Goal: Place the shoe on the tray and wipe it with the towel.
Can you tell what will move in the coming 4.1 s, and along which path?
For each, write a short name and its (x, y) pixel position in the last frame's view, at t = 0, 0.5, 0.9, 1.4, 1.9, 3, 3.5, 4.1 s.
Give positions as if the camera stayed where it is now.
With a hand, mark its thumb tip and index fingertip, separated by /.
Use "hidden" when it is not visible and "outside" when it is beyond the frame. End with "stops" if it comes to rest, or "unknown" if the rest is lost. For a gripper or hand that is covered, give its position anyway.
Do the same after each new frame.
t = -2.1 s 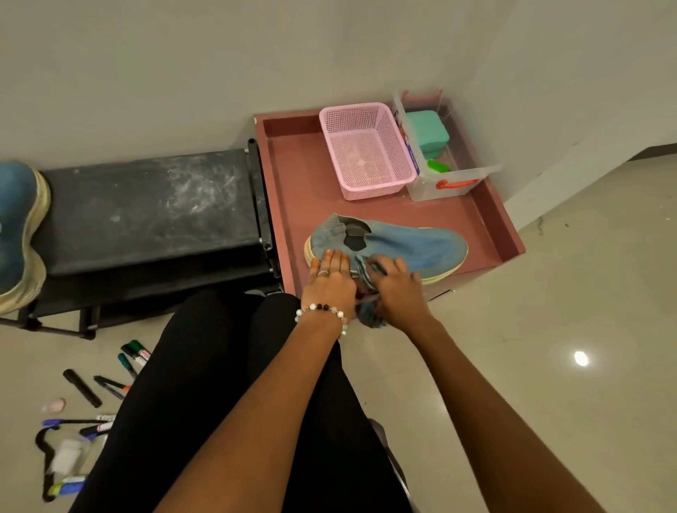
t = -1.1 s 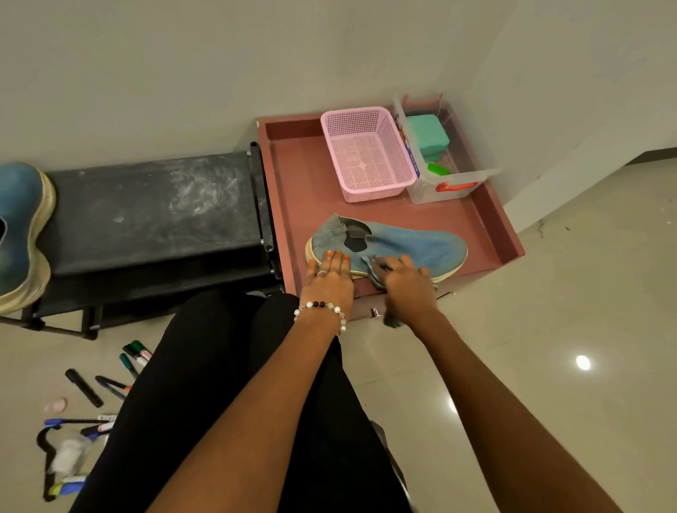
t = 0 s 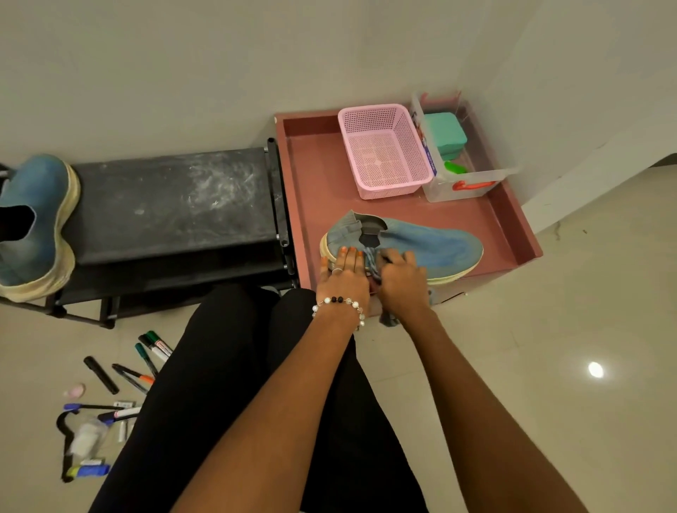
blue checkered towel: (376, 272) (384, 288) (439, 302) (447, 319) (436, 329) (431, 280) (429, 285) (442, 285)
left hand: (358, 283)/(356, 245) (353, 291)/(357, 245) (393, 285)/(391, 266) (435, 322)/(424, 300) (425, 297)/(422, 272) (378, 272)/(376, 245) stops
right hand: (381, 272)/(378, 255) (397, 282)/(383, 261) (465, 289)/(463, 269) (476, 293)/(470, 278) (427, 354)/(456, 285) (441, 286)/(424, 270) (439, 291)/(424, 273) (449, 289)/(438, 277)

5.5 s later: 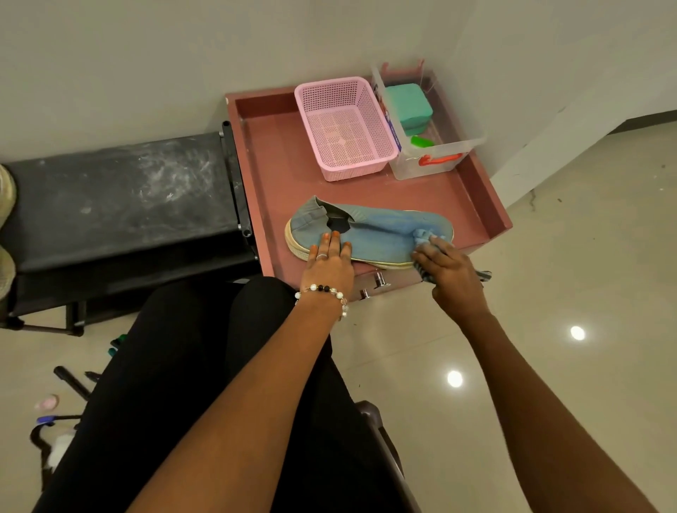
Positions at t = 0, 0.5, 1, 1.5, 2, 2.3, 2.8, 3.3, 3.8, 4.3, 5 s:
blue checkered towel: (424, 259) (403, 282) (424, 244) (416, 271) (377, 254) (396, 262) (366, 255) (382, 252) (422, 252) (408, 256) (427, 252)
right hand: (443, 281)/(417, 256) (395, 272)/(389, 252) (415, 252)/(426, 246) (415, 266)/(401, 249) (367, 271)/(365, 258) (405, 280)/(387, 252) (372, 282)/(363, 254) (367, 280)/(372, 259) (435, 287)/(426, 252) (440, 286)/(413, 252) (450, 284)/(431, 251)

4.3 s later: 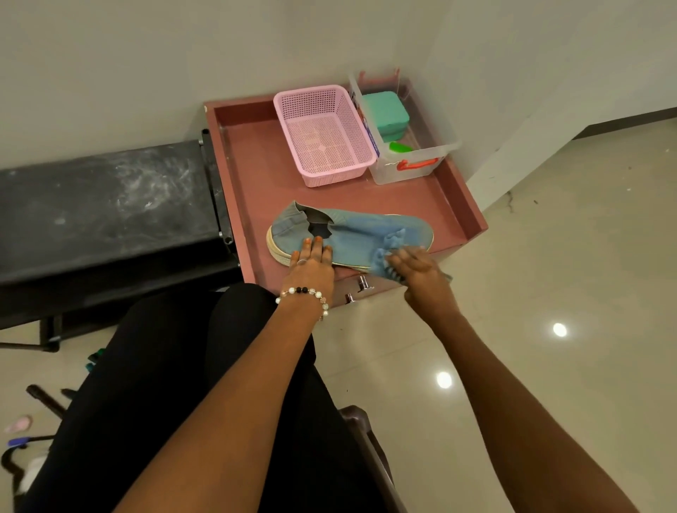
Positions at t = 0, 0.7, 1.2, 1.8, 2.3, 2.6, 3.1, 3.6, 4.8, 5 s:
blue checkered towel: (389, 259) (408, 254) (363, 274) (397, 249) (366, 257) (372, 248) (364, 257) (311, 249) (331, 248) (355, 251)
left hand: (319, 275)/(325, 238) (317, 271)/(325, 236) (314, 276)/(327, 240) (278, 246)/(273, 200) (273, 244)/(270, 200) (284, 241)/(294, 193) (281, 249)/(289, 193) (274, 257)/(285, 205) (273, 255)/(279, 214) (274, 255)/(280, 214)
right hand: (421, 287)/(394, 255) (431, 285)/(411, 253) (375, 279)/(357, 256) (373, 290)/(382, 265) (386, 283)/(358, 250) (355, 284)/(355, 256) (375, 285)/(358, 253) (333, 272)/(311, 247) (345, 265)/(324, 245) (363, 238)/(357, 231)

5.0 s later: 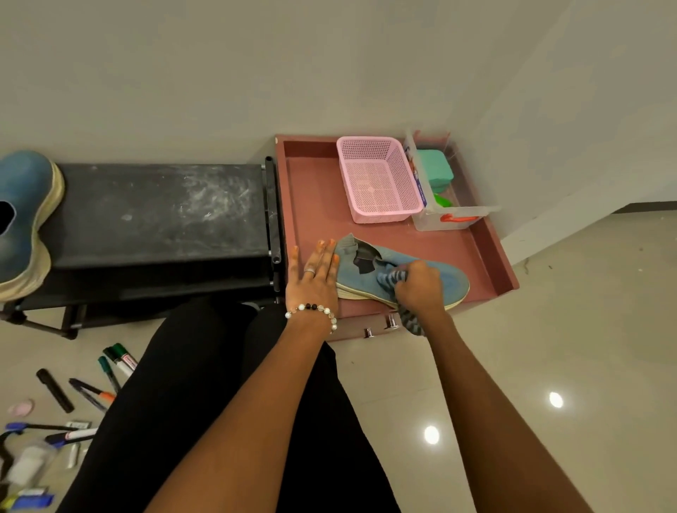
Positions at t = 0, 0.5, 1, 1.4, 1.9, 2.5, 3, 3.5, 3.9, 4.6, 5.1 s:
blue checkered towel: (397, 289) (373, 293) (362, 275) (358, 274) (359, 281) (366, 275) (409, 289) (442, 300) (373, 286) (369, 283) (443, 298)
left hand: (325, 281)/(337, 244) (318, 280)/(336, 242) (346, 288)/(352, 263) (341, 288)/(344, 260) (337, 290)/(344, 261) (342, 297)/(349, 265) (342, 292)/(351, 262) (338, 294)/(351, 260) (345, 294)/(352, 262) (337, 297)/(351, 262) (331, 299)/(353, 261)
right hand: (407, 279)/(400, 270) (392, 318)/(376, 284) (361, 295)/(359, 278) (363, 284)/(358, 270) (365, 280)/(357, 267) (358, 284)/(358, 283) (392, 300)/(393, 295) (456, 338)/(442, 307) (372, 304)/(371, 286) (371, 319)/(368, 281) (463, 326)/(449, 299)

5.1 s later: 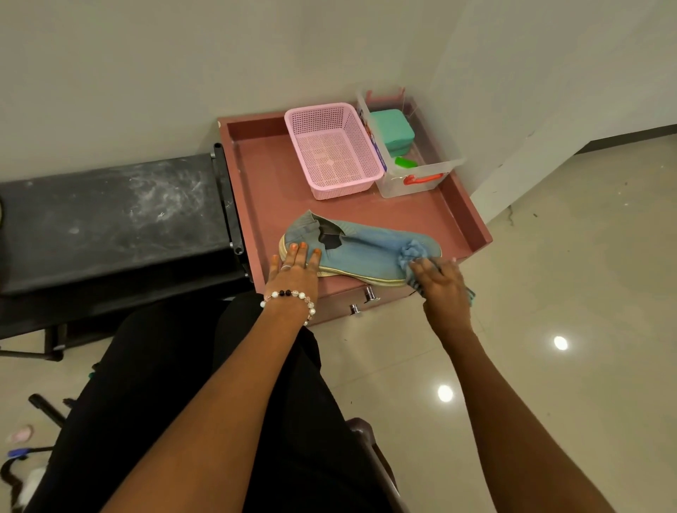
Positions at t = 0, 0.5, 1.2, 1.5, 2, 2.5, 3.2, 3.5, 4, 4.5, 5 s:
blue slip-on shoe: (362, 250) (362, 248) (364, 247) (361, 252) (360, 243) (370, 235) (368, 231) (364, 229) (364, 230) (366, 231) (373, 234)
blue checkered towel: (415, 263) (410, 282) (342, 279) (394, 253) (366, 257) (391, 224) (363, 225) (355, 237) (362, 229) (358, 227) (332, 236)
left hand: (297, 283)/(314, 240) (300, 286)/(315, 241) (305, 279)/(318, 244) (312, 283)/(321, 253) (302, 269)/(317, 219) (315, 266)/(314, 226) (301, 258)/(311, 222) (310, 262)/(311, 230) (311, 262)/(312, 230) (306, 258)/(314, 230) (310, 256)/(312, 226)
right hand: (438, 289)/(420, 264) (424, 279)/(411, 260) (353, 271)/(338, 261) (389, 279)/(387, 241) (377, 291)/(369, 260) (401, 241)/(385, 212) (343, 276)/(347, 231) (376, 274)/(358, 232) (362, 273)/(361, 231) (344, 275)/(345, 238) (320, 289)/(317, 249)

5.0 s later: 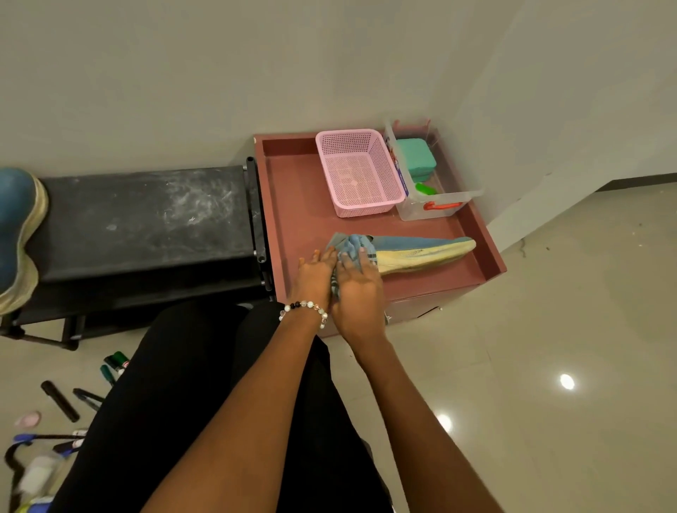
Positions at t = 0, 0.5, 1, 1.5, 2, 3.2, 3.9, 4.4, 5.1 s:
blue checkered towel: (353, 253) (351, 252) (409, 244) (393, 247) (401, 243) (413, 243) (429, 243) (457, 241) (421, 289)
left hand: (331, 270)/(335, 242) (334, 269)/(336, 246) (331, 275)/(336, 246) (353, 271)/(372, 237) (359, 277)/(377, 247) (359, 276)/(373, 246) (356, 278)/(373, 250) (350, 290)/(362, 273) (349, 289)/(369, 268)
right hand: (338, 302)/(339, 264) (341, 304)/(345, 263) (410, 272)/(408, 247) (396, 284)/(390, 256) (394, 288)/(395, 253) (397, 284)/(405, 255) (403, 268)/(422, 235) (461, 215)/(466, 212) (436, 280)/(425, 273)

